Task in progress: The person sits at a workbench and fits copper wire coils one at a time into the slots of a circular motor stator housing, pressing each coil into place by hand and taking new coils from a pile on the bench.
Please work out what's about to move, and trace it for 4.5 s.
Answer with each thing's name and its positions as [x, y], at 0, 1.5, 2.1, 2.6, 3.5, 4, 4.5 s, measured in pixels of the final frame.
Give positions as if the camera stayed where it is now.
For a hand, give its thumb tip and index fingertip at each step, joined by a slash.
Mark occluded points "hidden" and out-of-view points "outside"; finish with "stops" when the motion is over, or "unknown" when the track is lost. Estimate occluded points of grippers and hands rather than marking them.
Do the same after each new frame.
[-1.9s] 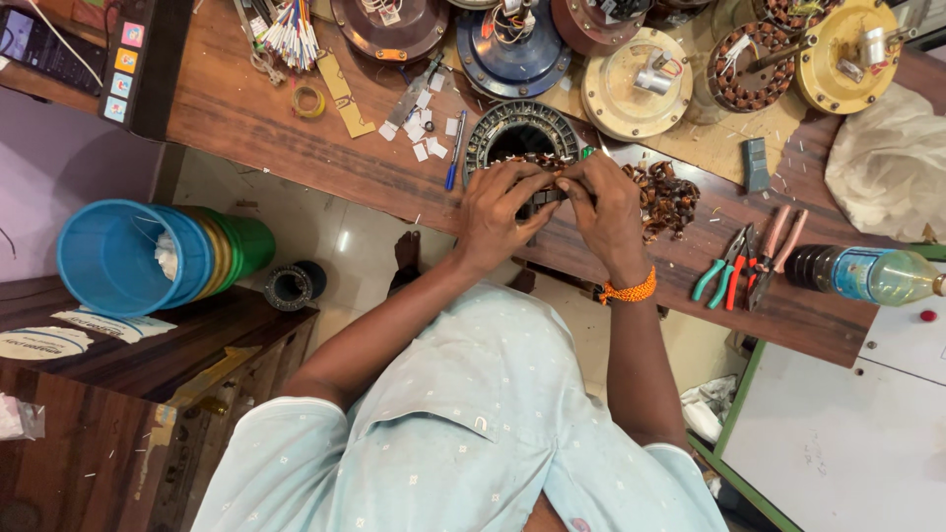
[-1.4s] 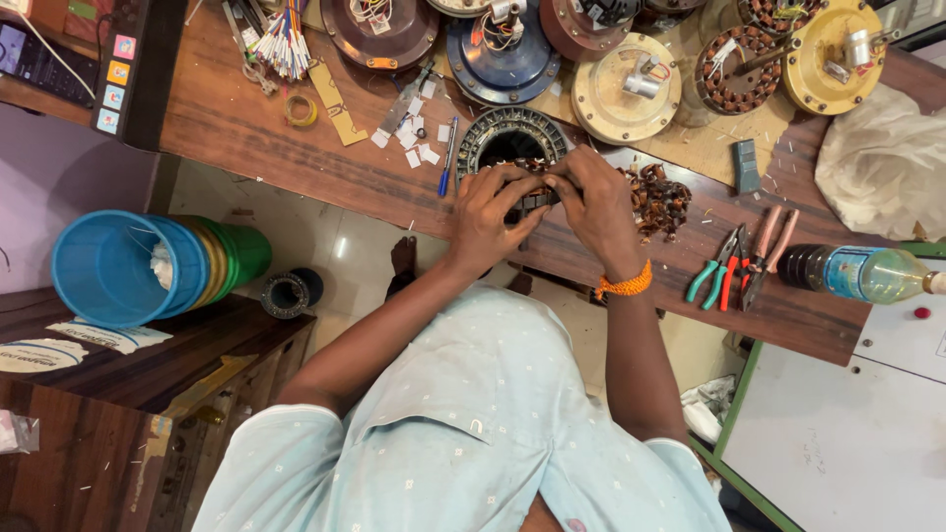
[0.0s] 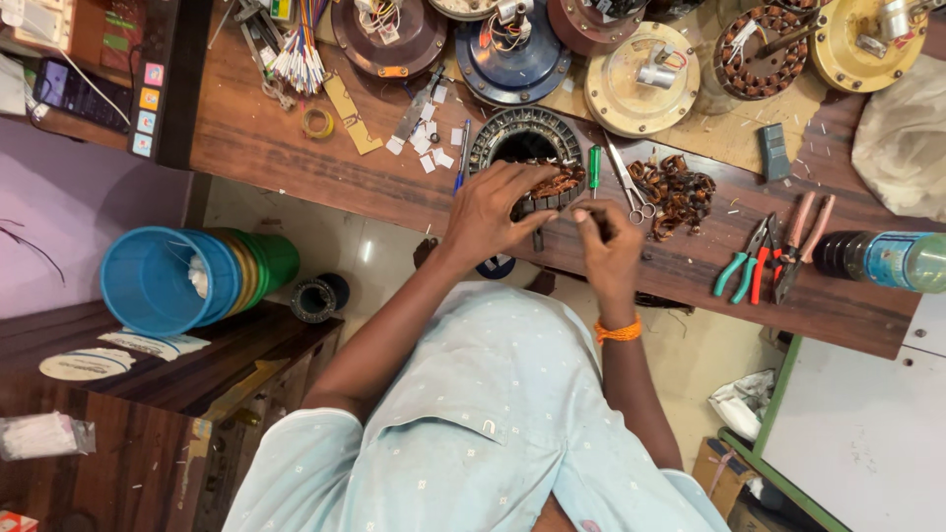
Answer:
left hand: [553, 216]/[552, 173] [562, 201]/[543, 166] [528, 179]/[538, 170] [549, 215]/[552, 173] [562, 188]/[547, 161] [534, 182]/[544, 172] [548, 212]/[552, 173]
right hand: [578, 211]/[577, 211] [556, 159]/[567, 154] [540, 215]/[549, 211] [575, 204]/[575, 208] [565, 159]/[579, 155] [544, 208]/[557, 210] [564, 203]/[565, 209]

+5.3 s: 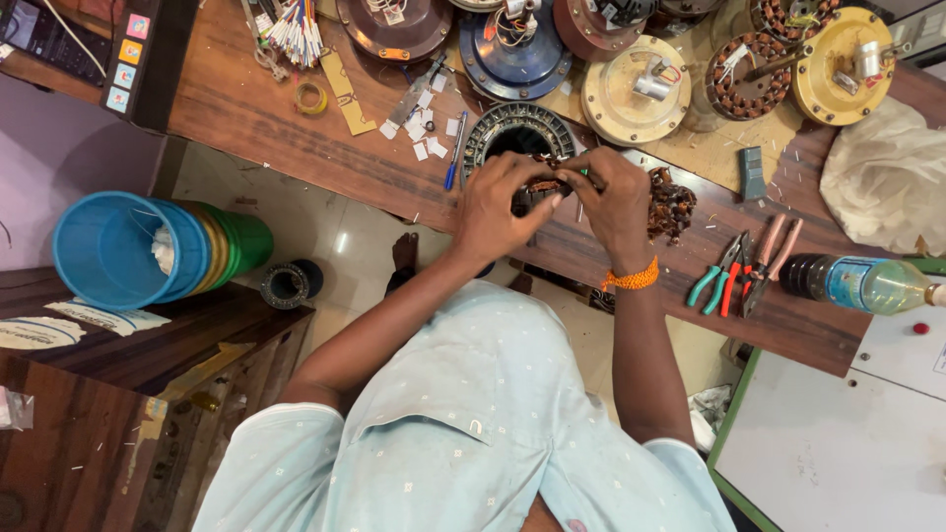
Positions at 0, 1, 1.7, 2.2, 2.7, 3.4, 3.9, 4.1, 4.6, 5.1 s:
left hand: [556, 199]/[549, 168] [529, 198]/[536, 178] [548, 209]/[546, 176] [563, 183]/[554, 151] [529, 177]/[538, 169] [530, 197]/[538, 178] [549, 213]/[554, 175] [552, 210]/[553, 175] [555, 194]/[548, 160] [528, 192]/[539, 182]
right hand: [559, 170]/[570, 163] [544, 217]/[541, 223] [563, 185]/[570, 181] [553, 154]/[571, 147] [543, 200]/[554, 195] [545, 212]/[546, 216] [568, 197]/[574, 194] [559, 194]/[567, 188] [563, 158]/[565, 149] [531, 225]/[540, 227]

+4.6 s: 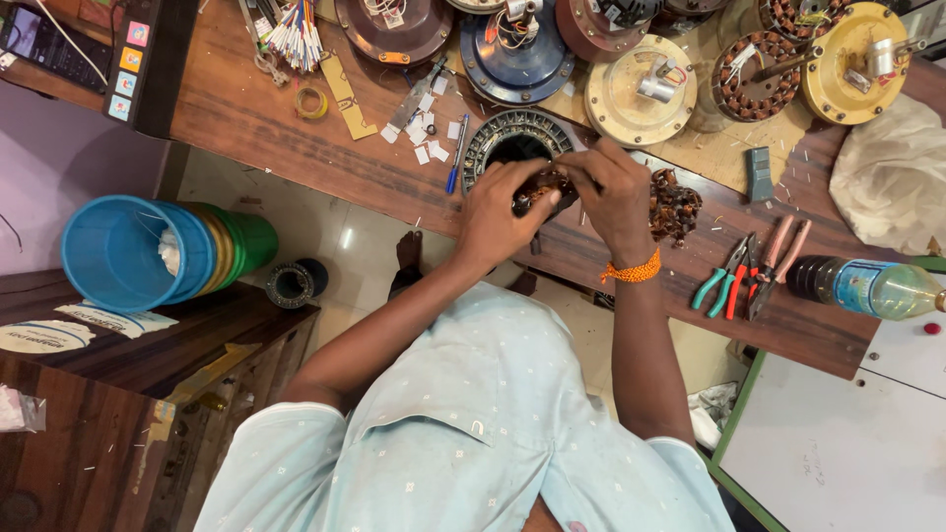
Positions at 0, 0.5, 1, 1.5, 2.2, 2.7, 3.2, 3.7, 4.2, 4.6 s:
left hand: [555, 199]/[549, 165] [529, 197]/[540, 187] [539, 219]/[545, 179] [544, 217]/[552, 179] [552, 220]/[549, 186] [554, 220]/[559, 181] [552, 215]/[556, 181] [552, 213]/[545, 182] [563, 186]/[552, 151] [537, 181]/[547, 171]
right hand: [563, 163]/[565, 154] [532, 229]/[541, 231] [552, 216]/[553, 221] [564, 197]/[570, 191] [569, 191]/[569, 181] [569, 231]/[572, 224] [568, 200]/[574, 198] [567, 188]/[575, 183] [564, 153]/[577, 147] [541, 210]/[556, 211]

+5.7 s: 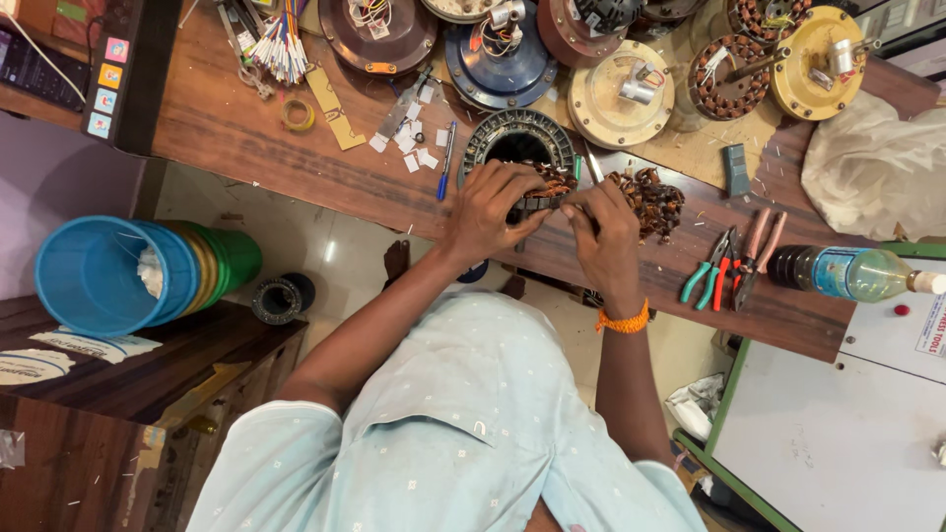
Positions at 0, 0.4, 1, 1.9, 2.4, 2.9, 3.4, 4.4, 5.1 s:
copper-wound stator with shaft: [532, 189] [527, 188] [532, 189] [534, 178] [531, 180] [529, 188] [528, 185] [539, 163] [533, 191]
left hand: [545, 213]/[539, 182] [547, 211]/[541, 181] [552, 210]/[544, 178] [557, 188]/[556, 164] [541, 201]/[554, 158] [543, 216]/[540, 183] [544, 213]/[541, 181] [557, 172]/[544, 134] [532, 180]/[542, 172]
right hand: [570, 206]/[573, 204] [556, 196]/[564, 192] [555, 176]/[566, 175] [571, 152]/[582, 160] [564, 178]/[575, 174] [553, 175]/[561, 167] [553, 176]/[567, 177] [542, 140]/[558, 139] [527, 232]/[530, 241]

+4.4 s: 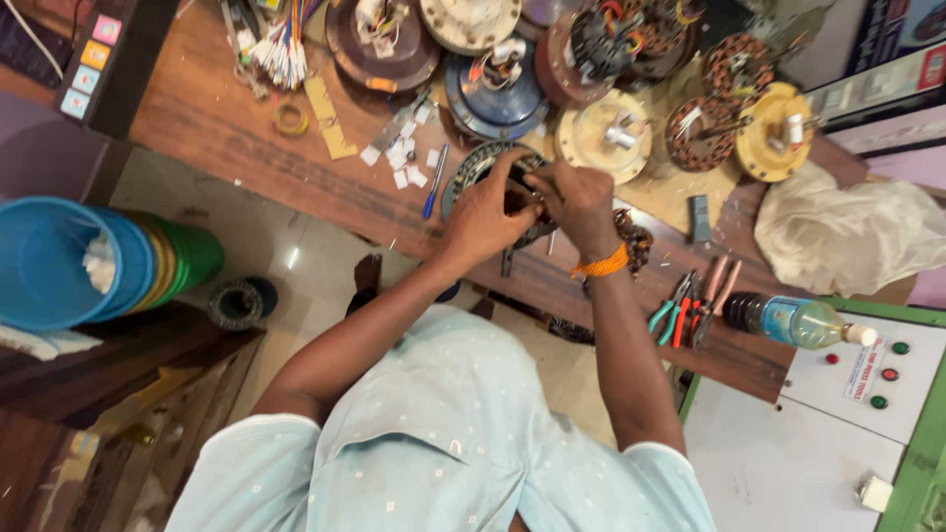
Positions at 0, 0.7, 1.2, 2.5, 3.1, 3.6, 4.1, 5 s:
copper-wound stator with shaft: [520, 198] [512, 225] [513, 215] [513, 217] [510, 207] [504, 220] [506, 216] [510, 212]
left hand: [537, 209]/[527, 171] [512, 214]/[522, 208] [516, 248]/[509, 209] [515, 240]/[523, 209] [532, 211]/[521, 177] [507, 212]/[512, 204] [501, 242]/[513, 206] [517, 239]/[523, 206]
right hand: [525, 177]/[540, 178] [503, 262]/[505, 272] [527, 244]/[532, 237] [543, 226]/[545, 224] [540, 194]/[540, 189] [511, 231]/[517, 234] [510, 242]/[513, 248] [546, 212]/[550, 203]

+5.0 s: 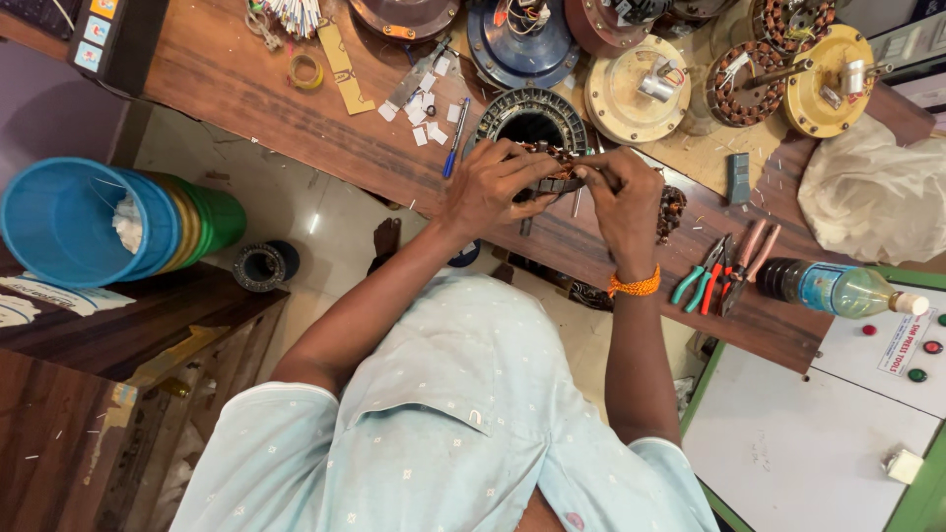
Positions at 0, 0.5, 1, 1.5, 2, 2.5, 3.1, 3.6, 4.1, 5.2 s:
left hand: [548, 198]/[555, 162] [563, 162]/[562, 150] [534, 172]/[546, 161] [551, 197]/[552, 168] [552, 195]/[552, 164] [550, 198]/[548, 167] [552, 197]/[548, 168] [555, 195]/[549, 164] [554, 196]/[548, 163] [533, 169]/[539, 162]
right hand: [579, 168]/[584, 159] [565, 150]/[575, 146] [527, 208]/[526, 216] [578, 201]/[580, 199] [568, 168]/[577, 165] [564, 165]/[575, 161] [568, 163]/[578, 167] [571, 183]/[585, 187] [567, 145]/[580, 145] [552, 198]/[560, 198]

